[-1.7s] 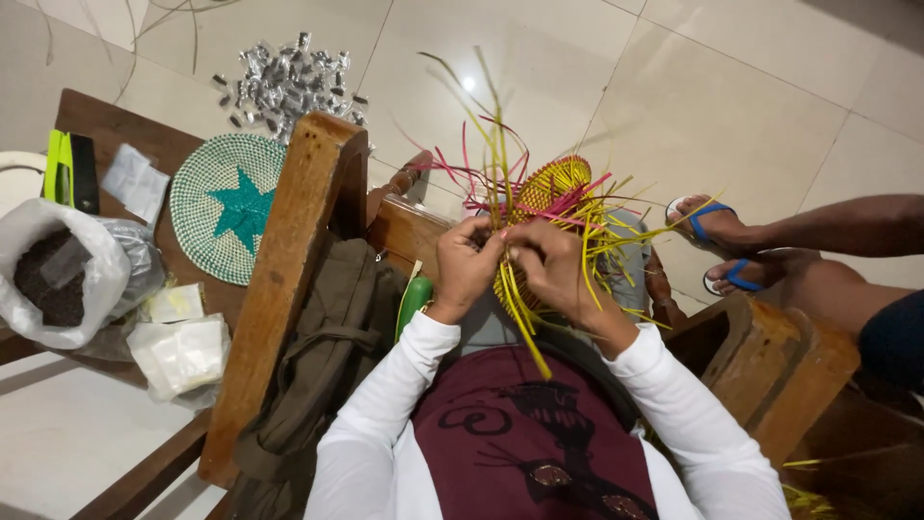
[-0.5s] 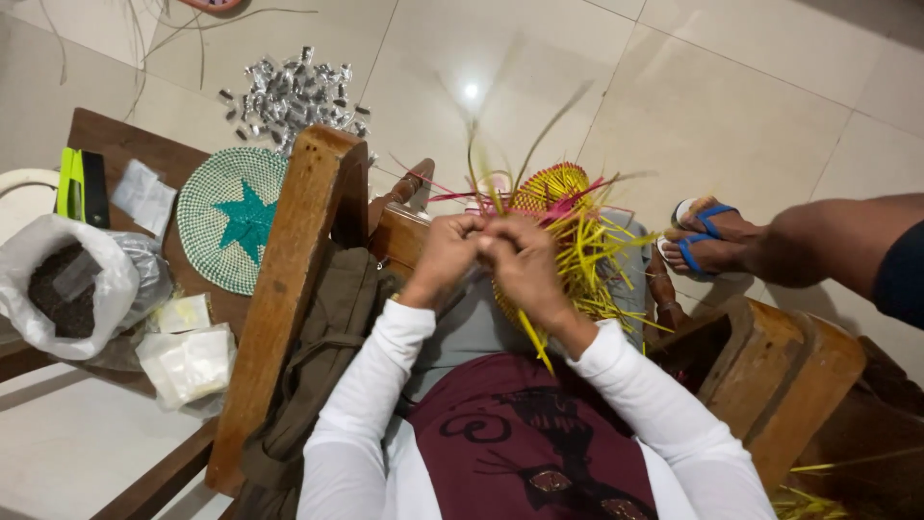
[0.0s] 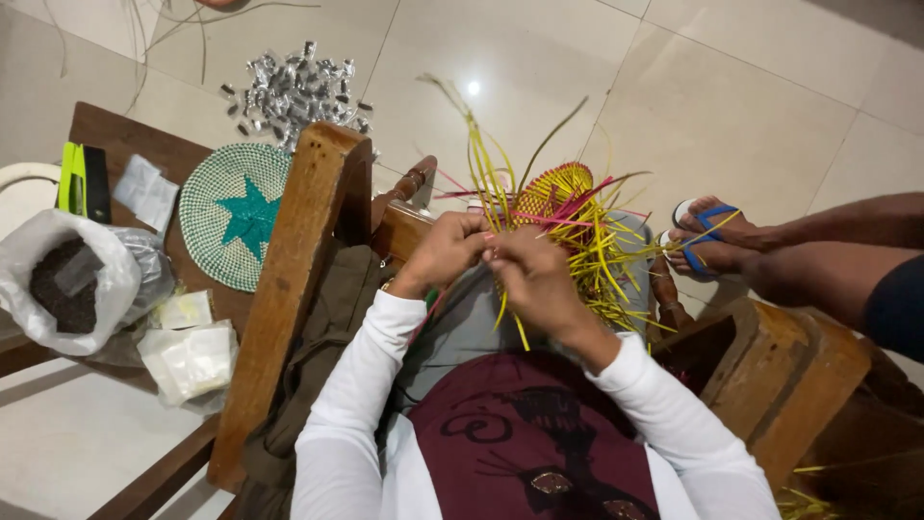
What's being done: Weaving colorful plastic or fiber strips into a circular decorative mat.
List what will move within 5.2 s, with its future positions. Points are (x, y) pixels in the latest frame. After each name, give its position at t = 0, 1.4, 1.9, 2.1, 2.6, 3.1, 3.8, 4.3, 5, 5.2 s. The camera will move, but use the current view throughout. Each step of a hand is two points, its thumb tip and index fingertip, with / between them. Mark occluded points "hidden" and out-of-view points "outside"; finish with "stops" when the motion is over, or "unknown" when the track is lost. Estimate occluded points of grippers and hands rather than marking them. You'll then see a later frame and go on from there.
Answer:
left hand: (494, 234)/(496, 241) (508, 234)/(511, 238) (500, 230)/(516, 224) (506, 234)/(514, 239) (503, 235)/(514, 233) (507, 232)/(514, 228) (510, 234)/(517, 227) (507, 225)/(514, 231) (489, 256)/(500, 260) (499, 238)/(504, 239)
right hand: (491, 262)/(484, 248) (540, 225)/(538, 232) (502, 230)/(500, 226) (527, 239)/(520, 232) (510, 240)/(505, 222) (514, 223)/(503, 221) (515, 231)/(514, 221) (515, 270)/(532, 262) (489, 223)/(486, 233) (495, 193)/(484, 205)

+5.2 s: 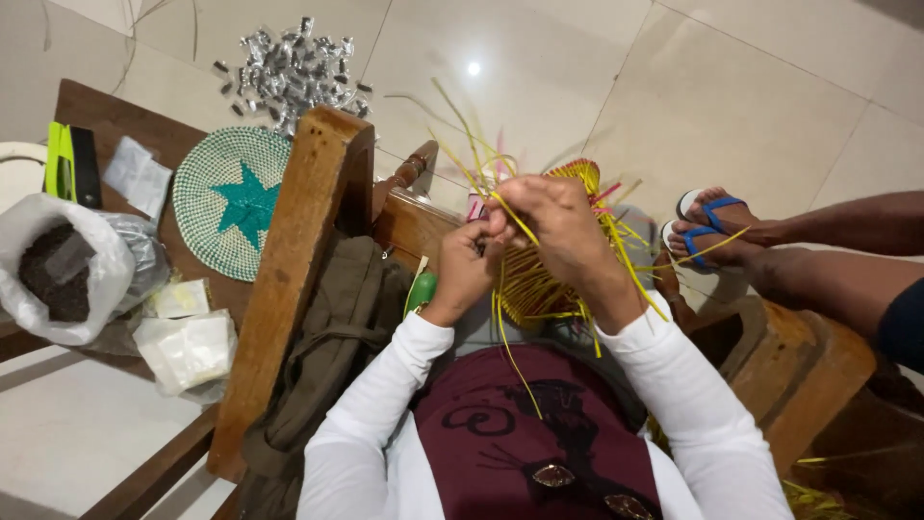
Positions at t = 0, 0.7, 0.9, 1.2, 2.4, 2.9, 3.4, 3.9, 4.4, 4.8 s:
left hand: (505, 233)/(510, 234) (515, 234)/(510, 232) (509, 239)/(504, 235) (503, 244)/(519, 231) (494, 242)/(492, 244) (484, 225)/(487, 240) (504, 239)/(509, 244) stops
right hand: (504, 189)/(492, 201) (505, 258)/(504, 258) (510, 240)/(500, 228) (509, 242)/(506, 237) (503, 232)/(504, 235) (492, 238)/(499, 234) (534, 231)/(536, 238) (511, 231)/(511, 226) (514, 233)/(510, 228) (515, 253)/(517, 234)

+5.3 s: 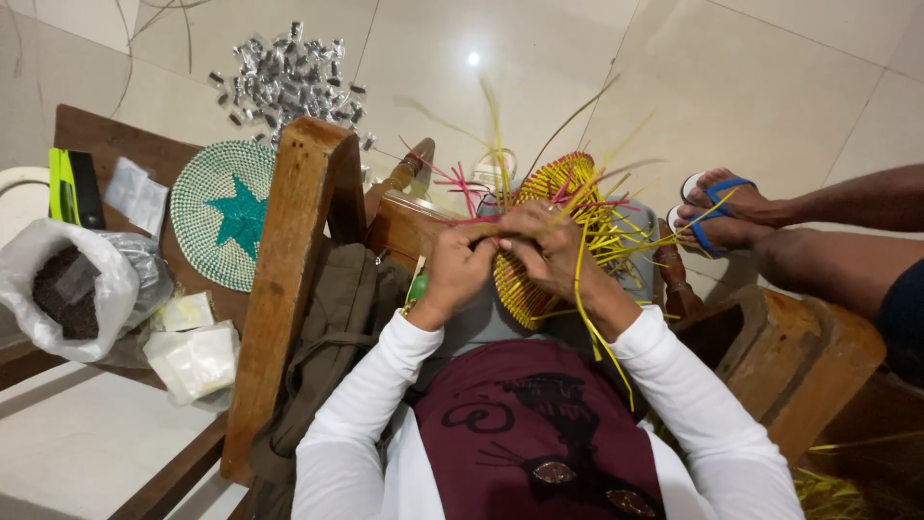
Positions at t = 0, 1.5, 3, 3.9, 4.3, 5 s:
left hand: (495, 239)/(509, 235) (505, 231)/(508, 228) (506, 230)/(510, 225) (505, 242)/(516, 232) (488, 225)/(486, 225) (500, 236)/(503, 235)
right hand: (499, 242)/(491, 228) (508, 261)/(504, 260) (508, 232)/(506, 227) (511, 242)/(505, 228) (451, 261)/(450, 259) (506, 235)/(504, 228)

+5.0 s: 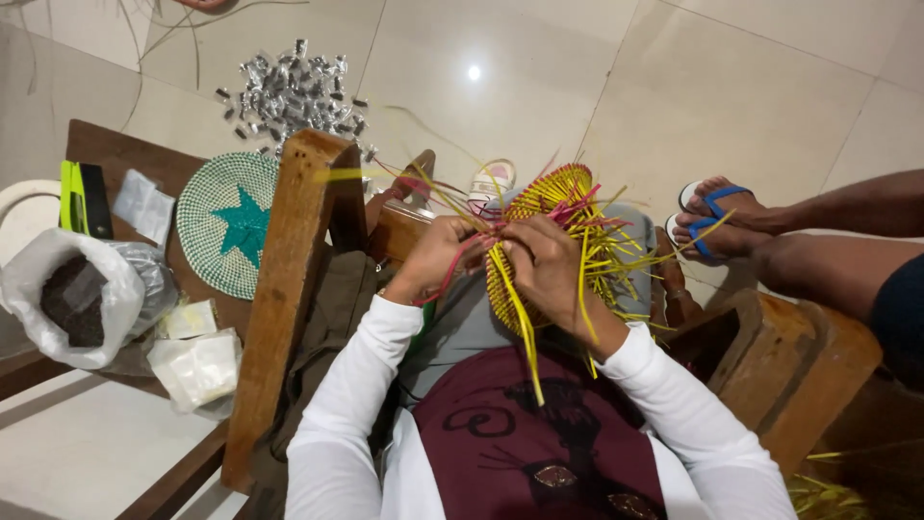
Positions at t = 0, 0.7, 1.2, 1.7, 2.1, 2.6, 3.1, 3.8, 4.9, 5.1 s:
left hand: (499, 242)/(502, 241) (503, 239)/(506, 234) (497, 240)/(496, 241) (488, 244)/(491, 244) (485, 242)/(493, 246) (478, 232)/(477, 241) (489, 230)/(494, 241) (494, 246)/(502, 244) (490, 238)/(497, 239) (496, 246)/(498, 246)
right hand: (504, 240)/(502, 234) (520, 236)/(523, 234) (571, 228)/(566, 221) (517, 256)/(492, 224) (488, 227)/(497, 234) (476, 251)/(485, 238) (524, 225)/(529, 239) (496, 240)/(492, 232) (496, 257)/(496, 263) (494, 231)/(496, 232)

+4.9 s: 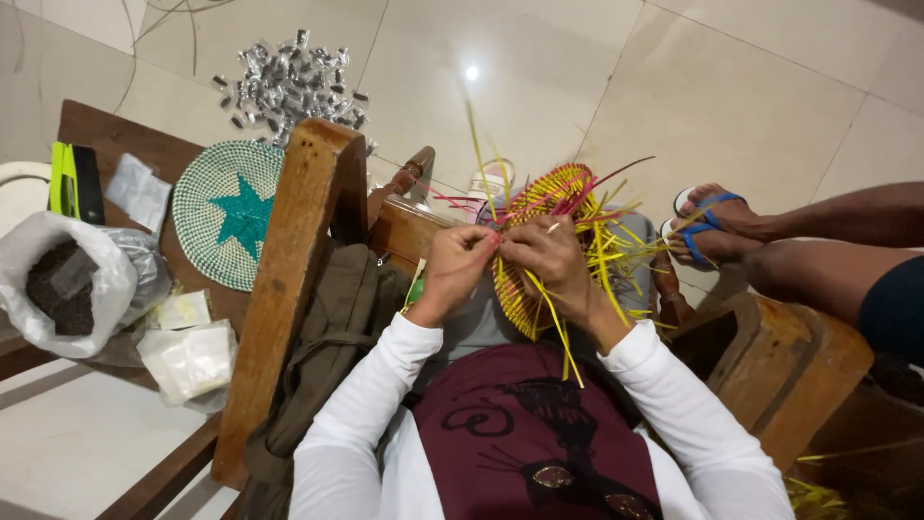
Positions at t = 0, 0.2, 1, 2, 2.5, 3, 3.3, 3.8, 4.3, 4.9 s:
left hand: (495, 234)/(502, 235) (501, 243)/(502, 242) (498, 231)/(504, 232) (507, 239)/(507, 236) (503, 227)/(500, 213) (495, 238)/(499, 215) (483, 219)/(479, 222) (490, 227)/(491, 235) (489, 233)/(483, 241) (491, 224)/(491, 235)
right hand: (503, 252)/(503, 258) (502, 227)/(503, 228) (501, 255)/(505, 257) (496, 253)/(503, 248) (509, 242)/(501, 227) (501, 237)/(495, 228) (471, 255)/(456, 252) (510, 242)/(504, 233) (494, 241)/(495, 243) (507, 219)/(511, 233)

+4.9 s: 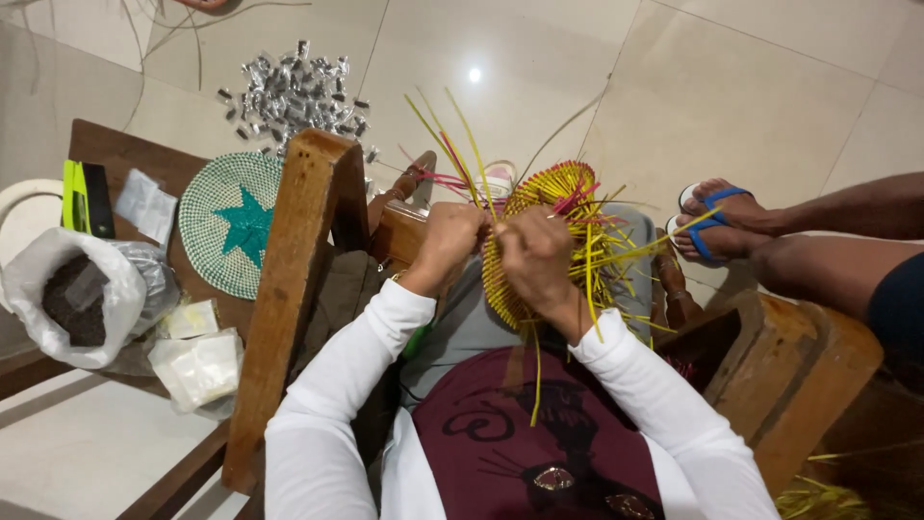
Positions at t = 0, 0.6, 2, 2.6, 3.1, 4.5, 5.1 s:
yellow and pink woven mat with loose strips: (540, 243) (544, 244) (536, 228) (537, 227) (542, 227) (545, 224) (548, 221)
left hand: (489, 227)/(490, 237) (492, 228)/(497, 232) (486, 246)/(487, 242) (486, 242)/(494, 242) (494, 240)/(496, 237) stops
right hand: (502, 222)/(507, 236) (511, 228)/(505, 231) (496, 253)/(495, 245) (485, 238)/(487, 236) (542, 226)/(540, 221) (495, 238)/(496, 233) (504, 272)/(502, 270)

